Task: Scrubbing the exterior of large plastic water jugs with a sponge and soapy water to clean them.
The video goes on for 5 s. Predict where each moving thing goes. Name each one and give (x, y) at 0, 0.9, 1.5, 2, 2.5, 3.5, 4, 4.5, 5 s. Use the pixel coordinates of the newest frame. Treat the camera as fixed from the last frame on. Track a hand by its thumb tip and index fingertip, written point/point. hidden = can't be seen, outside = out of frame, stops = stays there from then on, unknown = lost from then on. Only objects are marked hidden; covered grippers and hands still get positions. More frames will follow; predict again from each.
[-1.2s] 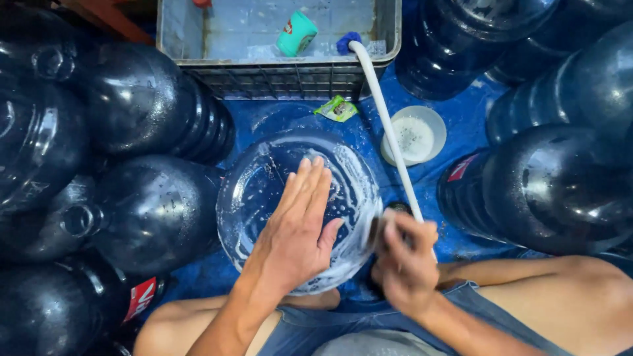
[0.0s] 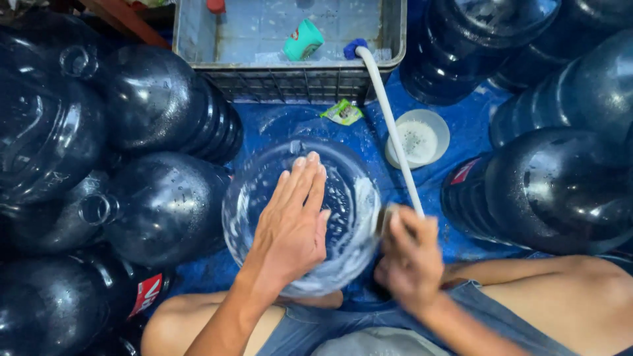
soapy blue water jug: (302, 217) (301, 222) (291, 229) (285, 218) (295, 225) (288, 223) (293, 229) (292, 237) (333, 251)
dark scrubbing sponge: (387, 223) (357, 217) (368, 238) (373, 215) (366, 216) (373, 228) (378, 208) (379, 214) (277, 180)
left hand: (326, 216)/(323, 167) (335, 222)/(336, 179) (317, 227)/(311, 176) (323, 215)/(319, 172) (332, 229)/(337, 188) (320, 225)/(325, 182) (325, 236)/(337, 199) (327, 242)/(337, 207) (376, 267)/(390, 231)
right hand: (387, 245)/(388, 217) (369, 241)/(361, 216) (373, 267)/(371, 235) (376, 240)/(372, 214) (377, 231)/(367, 213) (374, 253)/(374, 225) (380, 232)/(380, 201) (381, 239)/(379, 205) (293, 177)/(270, 184)

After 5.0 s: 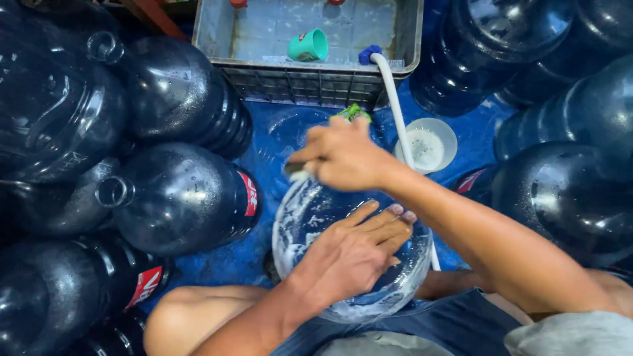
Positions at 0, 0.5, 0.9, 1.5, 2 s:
soapy blue water jug: (351, 242) (340, 226) (349, 227) (313, 222) (342, 227)
dark scrubbing sponge: (300, 168) (345, 162) (330, 136) (381, 199) (317, 141)
left hand: (393, 261)/(410, 226) (382, 236)/(385, 216) (405, 239)/(395, 218) (351, 227)/(360, 192) (386, 234)/(387, 219)
right hand: (317, 166)/(292, 171) (369, 178)/(337, 160) (346, 148)/(322, 131) (400, 226)/(387, 199) (336, 151)/(307, 144)

